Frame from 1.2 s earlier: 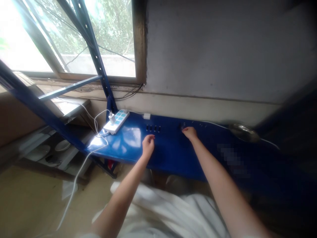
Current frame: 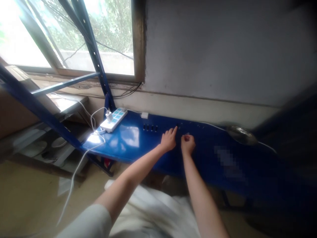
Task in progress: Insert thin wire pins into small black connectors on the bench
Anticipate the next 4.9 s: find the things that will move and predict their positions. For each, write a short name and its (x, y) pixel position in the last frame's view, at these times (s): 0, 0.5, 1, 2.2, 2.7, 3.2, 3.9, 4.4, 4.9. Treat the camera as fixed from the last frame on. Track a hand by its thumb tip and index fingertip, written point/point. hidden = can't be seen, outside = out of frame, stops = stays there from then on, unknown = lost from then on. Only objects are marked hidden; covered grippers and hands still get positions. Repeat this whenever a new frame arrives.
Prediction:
small black connector: (178, 127) (178, 127) (179, 128) (179, 130) (180, 133) (176, 135) (160, 131) stops
thin metal pin: (186, 138) (186, 138) (184, 137) (181, 137) (181, 137) (179, 137) hidden hidden hidden
left hand: (173, 139)/(177, 128) (173, 133)/(178, 126) (177, 130)/(178, 129) (176, 131)/(178, 132) (179, 135)/(181, 135) (176, 138)/(177, 135) (155, 134)/(155, 136) stops
right hand: (184, 136)/(185, 135) (184, 137)/(185, 137) (182, 137)/(183, 138) (180, 138)/(180, 139) (179, 138)/(180, 139) (178, 138)/(179, 138) (160, 132)/(160, 132) (168, 132)/(168, 132) (174, 129)/(179, 128)

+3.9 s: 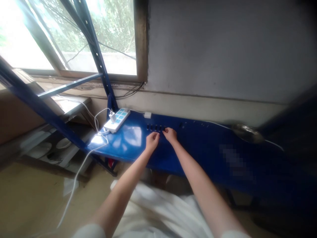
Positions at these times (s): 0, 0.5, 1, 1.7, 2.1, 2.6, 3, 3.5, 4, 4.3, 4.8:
small black connector: hidden hidden (180, 126) (175, 130) (173, 135) (168, 125) (166, 124) (168, 127) (175, 128) (177, 128) (178, 126)
thin metal pin: (186, 123) (186, 123) (184, 124) (180, 128) (176, 136) (179, 129) (178, 127) (179, 128) (179, 130) (181, 129) hidden
left hand: (159, 134)/(159, 136) (158, 134)/(159, 136) (159, 134)/(159, 137) (167, 135)/(166, 127) (171, 136)/(175, 133) (169, 126)/(168, 123) (164, 125)/(166, 123) (166, 127)/(169, 124) (172, 130)/(173, 125) (173, 130)/(174, 126) (166, 134)/(166, 128)
right hand: (164, 131)/(164, 131) (171, 132)/(171, 132) (178, 128)/(182, 127) (174, 130)/(176, 132) (173, 138)/(173, 139) (177, 130)/(174, 131) (179, 129)/(176, 129) (180, 129)/(177, 128) (178, 130)/(177, 124) (179, 129)/(178, 122) (176, 126)/(177, 125)

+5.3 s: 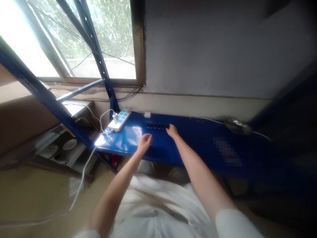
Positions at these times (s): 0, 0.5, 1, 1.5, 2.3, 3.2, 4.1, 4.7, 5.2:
left hand: (151, 136)/(152, 136) (151, 133)/(151, 136) (145, 130)/(146, 132) (148, 133)/(149, 135) (147, 133)/(148, 135) (147, 133)/(149, 135) (147, 132)/(149, 135) (156, 125)/(156, 123) (165, 124)/(166, 121)
right hand: (167, 129)/(167, 128) (167, 130)/(168, 127) (185, 134)/(184, 135) (181, 136)/(180, 138) (180, 136)/(180, 138) (167, 130)/(168, 128) (170, 127)/(170, 127) (171, 126)/(170, 127) (171, 125)/(170, 125)

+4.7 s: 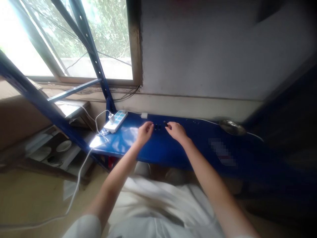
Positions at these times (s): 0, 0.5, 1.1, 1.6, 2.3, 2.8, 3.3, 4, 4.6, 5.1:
small black connector: (166, 124) (164, 123) (164, 123) (164, 123) (161, 124) (157, 124) (159, 129) (162, 129) (163, 130) (177, 125)
left hand: (152, 127)/(152, 124) (161, 126)/(162, 122) (161, 126)/(161, 123) (161, 124)/(160, 125) (159, 119)/(155, 130) (156, 121)/(152, 128) (162, 129)/(159, 131) (163, 127)/(163, 125) (160, 126)/(162, 125) (150, 134)/(152, 137)
right hand: (167, 127)/(166, 128) (168, 126)/(166, 127) (168, 121)/(167, 123) (168, 121)/(167, 123) (167, 121)/(167, 125) (171, 122)/(170, 124) (167, 124)/(166, 124) (162, 131)/(162, 131) (163, 131)/(165, 133) (176, 126)/(177, 127)

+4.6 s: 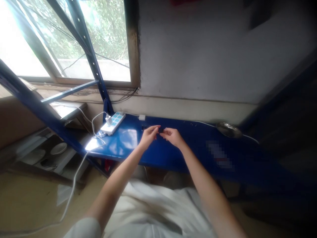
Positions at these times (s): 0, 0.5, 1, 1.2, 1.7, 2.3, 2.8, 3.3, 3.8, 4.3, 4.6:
small black connector: hidden (157, 128) (157, 128) (157, 128) (157, 128) (157, 128) (157, 130) (158, 130) (162, 134) (164, 136) (165, 134)
small black connector: (160, 132) (175, 127) stops
thin metal pin: (163, 130) hidden hidden hidden (175, 125) stops
left hand: (157, 128)/(159, 127) (148, 136)/(149, 140) (148, 138)/(149, 141) (149, 138)/(150, 141) (148, 138)/(150, 141) (148, 138)/(150, 141) (148, 138)/(150, 142) (148, 138)/(150, 142) (159, 139)/(157, 130) (162, 136)/(163, 133) (165, 136)/(165, 133)
right hand: (160, 134)/(162, 135) (174, 128)/(175, 129) (172, 128)/(173, 128) (172, 128)/(173, 128) (174, 130)/(173, 129) (162, 134)/(163, 132) (157, 133)/(158, 132) (157, 132)/(158, 132) (164, 136)/(162, 136) (168, 136)/(166, 135) (170, 132)/(169, 139)

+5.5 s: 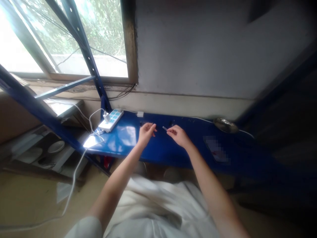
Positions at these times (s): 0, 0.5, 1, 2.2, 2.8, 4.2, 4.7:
small black connector with pin: (152, 124) (152, 124) (152, 124) (152, 124) (152, 124) (152, 123) (161, 122)
small black connector: (155, 128) (161, 132) (171, 128) (170, 125) (170, 124) (170, 124) hidden
thin metal pin: (164, 128) (163, 131) (172, 127) (172, 126) (174, 126) (173, 125) hidden
left hand: (156, 125)/(155, 127) (162, 130)/(161, 131) (154, 134)/(154, 135) (153, 137)/(154, 138) (153, 137)/(154, 139) (152, 130)/(154, 124) (162, 120)/(161, 122)
right hand: (166, 131)/(167, 132) (160, 134)/(162, 136) (170, 129)/(171, 130) (170, 127)/(171, 127) (173, 128)/(172, 128) (169, 130)/(168, 130) (168, 121)/(167, 129)

